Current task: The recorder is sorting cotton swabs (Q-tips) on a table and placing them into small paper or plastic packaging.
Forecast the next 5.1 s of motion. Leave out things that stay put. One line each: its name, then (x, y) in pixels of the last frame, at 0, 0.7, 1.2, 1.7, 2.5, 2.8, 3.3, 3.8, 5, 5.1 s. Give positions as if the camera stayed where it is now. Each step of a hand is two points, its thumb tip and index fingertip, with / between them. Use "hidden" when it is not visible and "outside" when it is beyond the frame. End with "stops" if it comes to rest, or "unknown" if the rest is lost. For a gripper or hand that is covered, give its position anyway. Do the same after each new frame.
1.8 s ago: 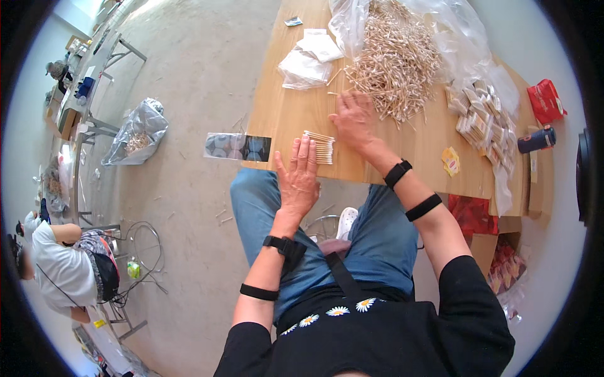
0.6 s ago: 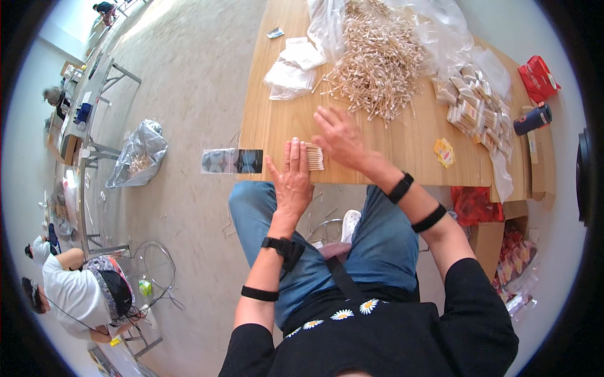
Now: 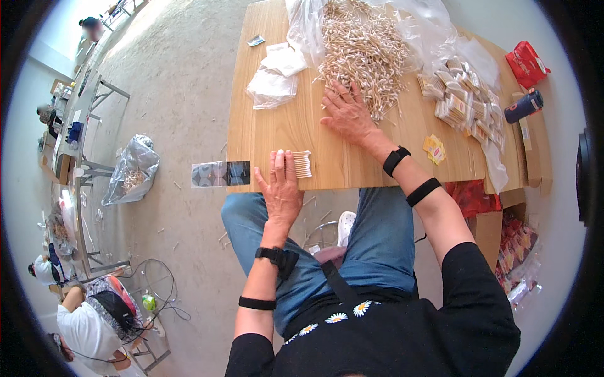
left hand: (298, 185)/(288, 153) (297, 190)/(289, 153) (292, 192)/(276, 154) (296, 183)/(289, 153) (301, 172)/(297, 147) (303, 177)/(301, 149) (295, 203)/(290, 178) (297, 200)/(292, 178) (293, 193)/(290, 175) (294, 194)/(291, 176)
right hand: (323, 121)/(325, 99) (306, 195)/(300, 150) (296, 185)/(291, 151) (306, 177)/(301, 152) (309, 172)/(306, 147) (318, 181)/(312, 150) (313, 178)/(306, 150) stops

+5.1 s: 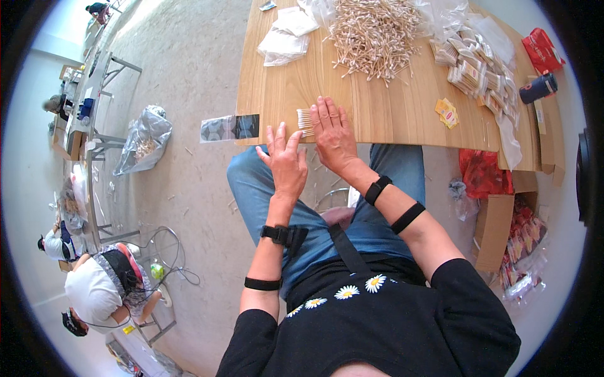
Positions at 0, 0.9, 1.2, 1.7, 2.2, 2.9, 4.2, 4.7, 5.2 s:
left hand: (303, 151)/(300, 133) (297, 136)/(297, 124) (299, 137)/(299, 126) unknown
right hand: (321, 137)/(315, 107) (322, 137)/(315, 107) (322, 136)/(315, 107) (322, 136)/(315, 107) (321, 135)/(315, 108) (321, 135)/(314, 107) (353, 108)/(366, 77) (439, 116)/(450, 111) (445, 116)/(452, 117)

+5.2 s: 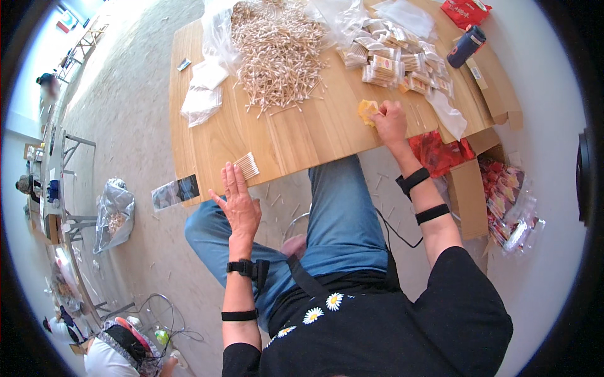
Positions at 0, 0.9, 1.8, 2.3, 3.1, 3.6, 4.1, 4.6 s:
yellow paper label: (370, 111) (255, 165) (249, 168) (245, 169) (249, 167) (252, 165) hidden hidden
right hand: (373, 115)/(380, 114) (256, 155)/(255, 154) (275, 193)/(245, 155) (266, 191)/(244, 154) (267, 191)/(245, 154) (265, 187)/(251, 153) (262, 182)/(245, 155) unknown

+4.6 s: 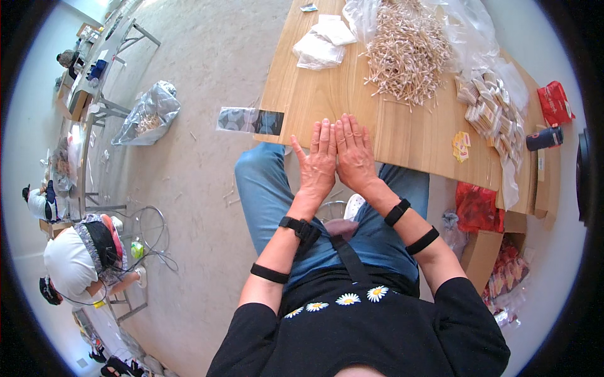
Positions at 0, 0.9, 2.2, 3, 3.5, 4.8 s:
row of cotton swabs: (329, 135) (314, 130) (261, 119) (251, 119) stops
left hand: (327, 156)/(332, 125) (259, 154)/(246, 139) (259, 115)/(257, 111) (242, 135)/(242, 141) (249, 115)/(251, 119) (255, 115)/(256, 113)

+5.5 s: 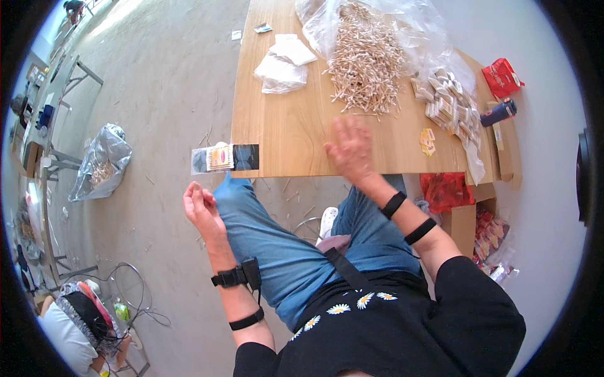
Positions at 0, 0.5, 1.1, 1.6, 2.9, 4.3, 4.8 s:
small bunch of cotton swabs: hidden (317, 140) (325, 144) (332, 148) stops
left hand: (195, 185)/(197, 186) (295, 180)/(283, 164) unknown
right hand: (329, 146)/(337, 119) (316, 152)/(324, 128) (350, 151)/(350, 142) (364, 138)/(366, 133) (347, 145)/(347, 142) (341, 138)/(341, 138) (354, 137)/(354, 135)

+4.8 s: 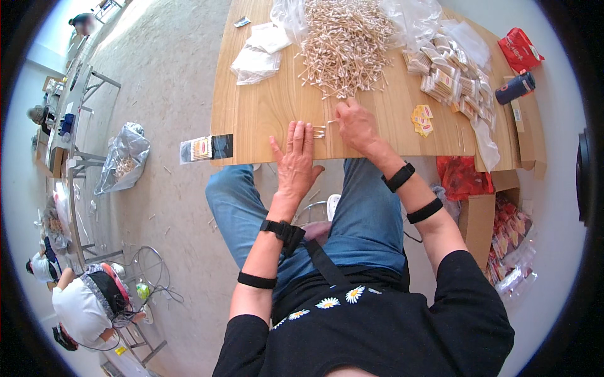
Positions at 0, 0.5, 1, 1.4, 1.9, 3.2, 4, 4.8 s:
right hand: (339, 118)/(339, 116) (313, 93)/(308, 86) (344, 112)/(340, 107) (339, 108)/(335, 104) (335, 104)/(335, 102) (327, 107)/(325, 106) (318, 117)/(319, 115) (322, 129)/(320, 123)

